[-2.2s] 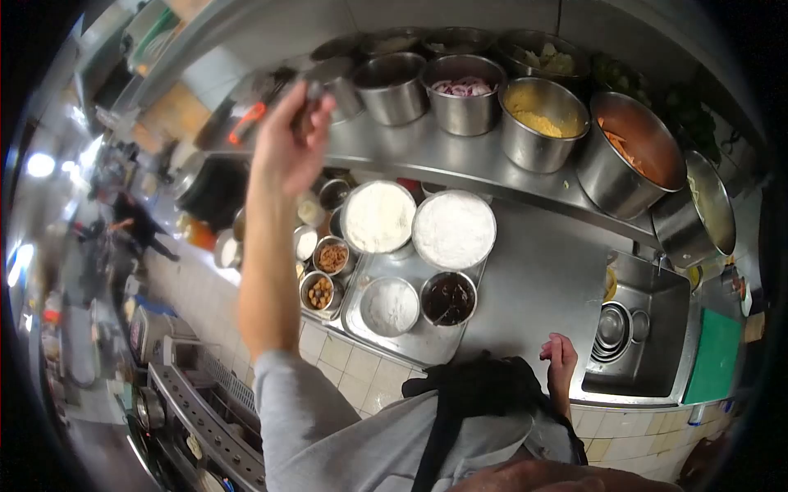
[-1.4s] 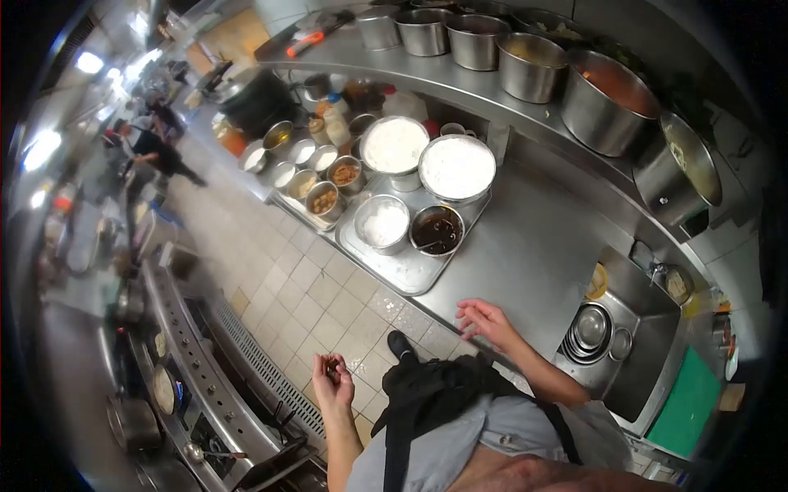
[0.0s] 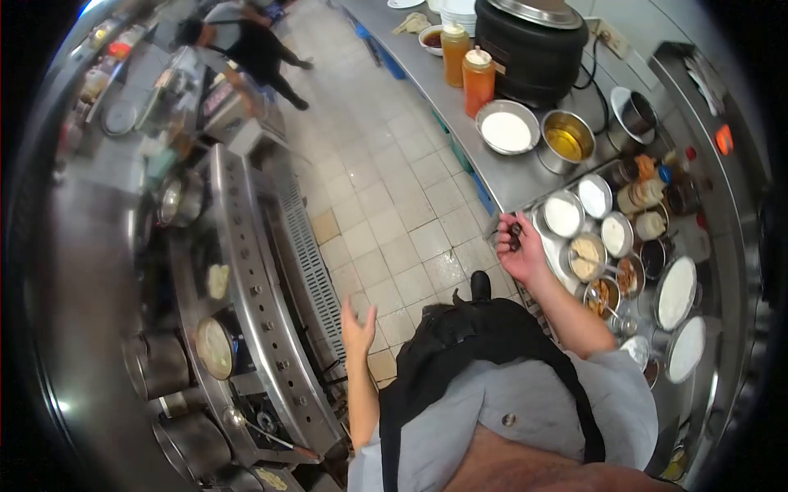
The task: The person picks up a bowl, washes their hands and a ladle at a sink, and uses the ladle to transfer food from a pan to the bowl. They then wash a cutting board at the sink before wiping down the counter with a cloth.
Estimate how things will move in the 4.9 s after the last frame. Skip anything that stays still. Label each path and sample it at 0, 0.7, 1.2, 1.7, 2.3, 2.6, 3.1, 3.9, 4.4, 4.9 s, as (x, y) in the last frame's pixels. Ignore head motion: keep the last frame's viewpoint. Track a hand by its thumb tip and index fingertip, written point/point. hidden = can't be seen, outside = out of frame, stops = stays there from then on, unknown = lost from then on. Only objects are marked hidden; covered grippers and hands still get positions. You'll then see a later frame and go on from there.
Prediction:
dark mushroom pieces: (513, 236) (378, 97) (388, 52) (405, 7) outside outside (394, 3) (396, 23) (398, 17) (390, 18)
crumpled olive cloth: (412, 23) (412, 23) (412, 23) (412, 23) (392, 16) outside stops
round white plate: hidden (465, 6) (465, 6) (465, 6) (465, 6) (465, 6) (465, 6) outside (402, 22) (408, 26)
left hand: (375, 307)/(348, 296) (273, 204)/(277, 213) (345, 37)/(349, 42) (404, 19)/(402, 11) (385, 18)/(393, 12) outside outside outside (388, 11)/(394, 12) outside
right hand: (521, 210)/(506, 216) (387, 79)/(378, 85) (398, 42)/(389, 45) (411, 2)/(405, 5) outside outside outside/(404, 2) (409, 18)/(408, 20) (409, 13)/(408, 15) (401, 14)/(401, 16)

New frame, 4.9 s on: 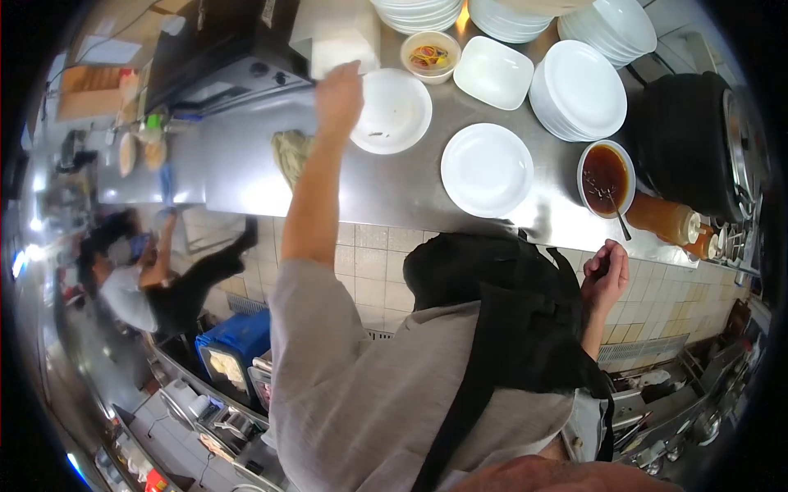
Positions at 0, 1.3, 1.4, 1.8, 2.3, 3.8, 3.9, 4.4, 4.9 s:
dark mushroom pieces: (602, 266) (595, 272) (595, 273) (596, 271) (599, 274) (622, 294) (622, 293) (621, 297) (626, 277)
white paper napkin: (341, 53) (347, 52) (347, 53) (405, 108) (500, 173) stops
deep white bowl: (622, 21) (622, 21) (622, 21) (622, 21) (622, 21) (622, 21) (623, 12) (624, 14) (649, 12)
left hand: (359, 79)/(359, 62) (327, 54)/(327, 47) (322, 61)/(317, 54) (399, 108)/(383, 92) (473, 151)/(472, 147) (642, 35)/(634, 31) (634, 44)/(626, 39) (640, 47)/(632, 34) (672, 1)/(665, 1)
right hand: (620, 248)/(609, 243) (611, 252)/(601, 248) (613, 254)/(603, 248) (614, 253)/(604, 248) (618, 257)/(607, 252) (648, 289)/(639, 283) (648, 289)/(639, 283) (650, 298)/(643, 290) (655, 272)/(646, 265)

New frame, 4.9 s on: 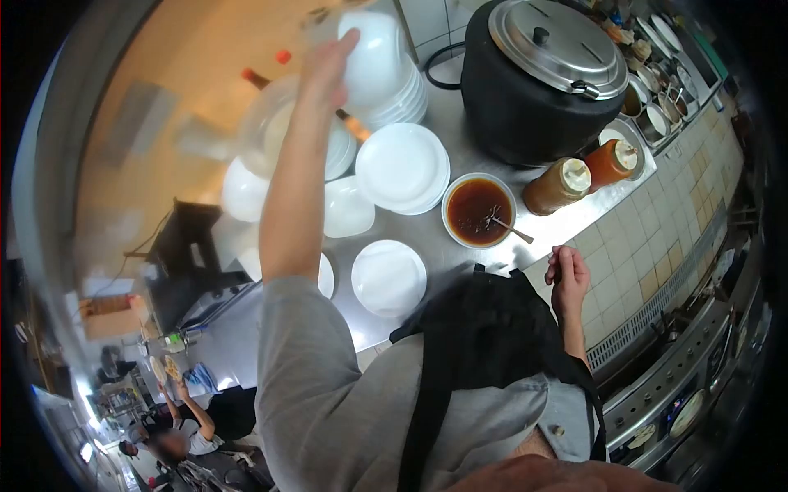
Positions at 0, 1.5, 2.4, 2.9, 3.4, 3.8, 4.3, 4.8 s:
dark mushroom pieces: (557, 269) (364, 280) hidden hidden hidden hidden hidden hidden
deep white bowl: (372, 55) (375, 279) hidden hidden hidden hidden hidden hidden
left hand: (354, 35)/(360, 36) (387, 320)/(390, 313) (645, 300)/(653, 295) (697, 218)/(697, 218) (717, 219)/(717, 220) (674, 184)/(669, 182) (676, 171)/(672, 171) (728, 167)/(724, 166)
right hand: (566, 250)/(554, 251) (487, 292)/(484, 285) (649, 346)/(642, 344) (688, 308)/(683, 308) (673, 323)/(667, 321) (709, 305)/(704, 303) (726, 272)/(722, 274) (742, 260)/(739, 259)

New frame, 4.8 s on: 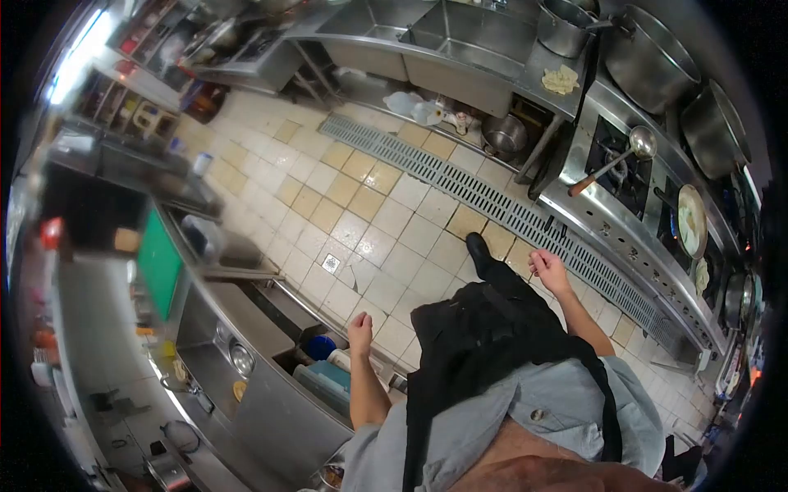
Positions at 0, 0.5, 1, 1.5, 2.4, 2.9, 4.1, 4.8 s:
yellowish dishcloth: (560, 80) (560, 80) (560, 80) (560, 80) (560, 80) (560, 80) (560, 80) (533, 50)
left hand: (367, 315)/(369, 315) (361, 304)/(361, 304) (340, 274)/(344, 282) (311, 81)/(312, 83) outside/(489, 3) (510, 4)/(513, 8) (486, 18)/(489, 20) (549, 14)/(552, 13)
right hand: (534, 254)/(530, 259) (497, 169)/(493, 176) (408, 101)/(409, 109) (445, 69)/(443, 72) (511, 53)/(506, 58) (507, 43)/(509, 48) (534, 42)/(546, 46) (531, 44)/(533, 39)

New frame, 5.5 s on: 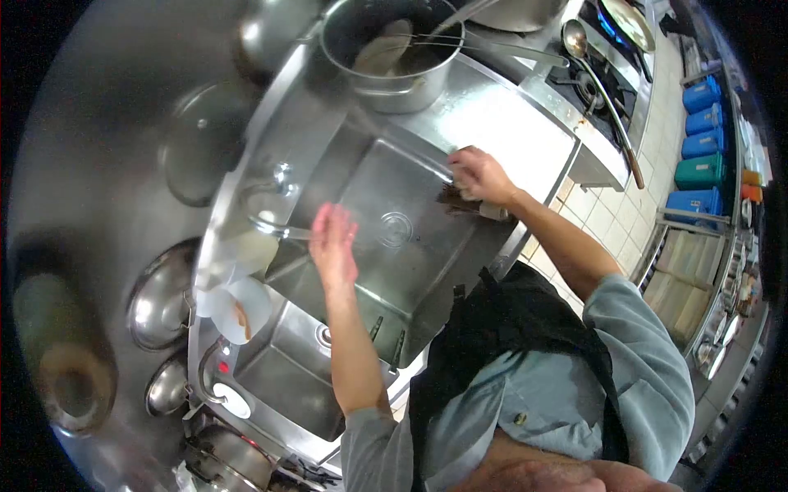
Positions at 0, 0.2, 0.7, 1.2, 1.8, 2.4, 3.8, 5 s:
yellowish dishcloth: (464, 178) (396, 230) (336, 257) (324, 232) (331, 219) (307, 225) (363, 246) (397, 247)
left hand: (334, 217)/(328, 206) (349, 224)/(350, 214) (296, 238)/(306, 233) (322, 227)/(313, 213) (289, 228)/(306, 208) (295, 244)/(297, 224) (334, 246)/(335, 216) (356, 234)/(371, 244)
right hand: (463, 174)/(452, 161) (362, 218)/(351, 210) (302, 251)/(295, 236) (329, 247)/(319, 228) (354, 205)/(345, 219) (289, 227)/(285, 211) (366, 263)/(377, 269) (378, 268)/(377, 258)

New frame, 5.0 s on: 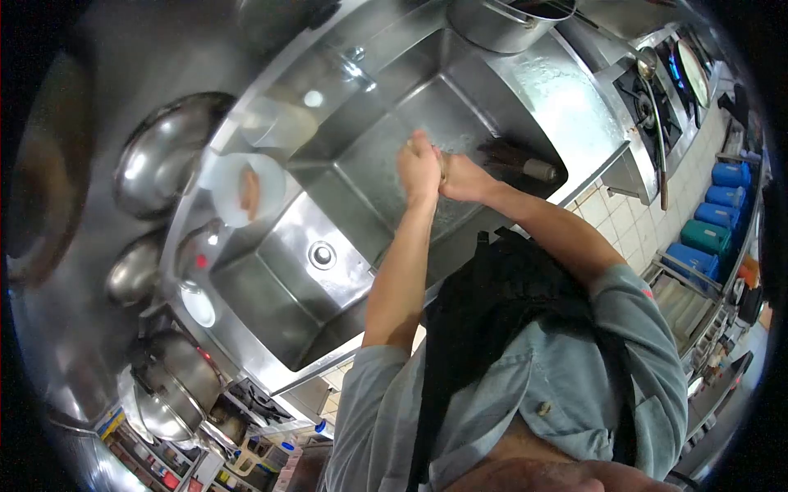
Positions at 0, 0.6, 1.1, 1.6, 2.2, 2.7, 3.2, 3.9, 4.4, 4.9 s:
yellowish dishcloth: (441, 170) (582, 100) stops
steel ladle with wooden handle: (658, 123) (658, 123) (658, 123) (658, 123) (658, 123) (658, 123) (658, 123) (658, 123) (657, 123) (703, 160)
left hand: (422, 130)/(432, 147) (408, 110)/(407, 105) (383, 129)/(372, 110) (352, 62)/(363, 59) (344, 45)/(353, 47) (377, 79)/(377, 81) (546, 205)/(537, 192) (674, 185)/(659, 188) (670, 178)/(659, 177) (709, 221)/(707, 218)
right hand: (428, 175)/(427, 167) (568, 110)/(569, 109) (367, 101)/(365, 108) (507, 130)/(499, 125) (639, 315)/(633, 306) (634, 319)/(626, 313) (640, 318)/(633, 314) (657, 314)/(650, 312) (661, 305)/(655, 303) (722, 252)/(716, 246)

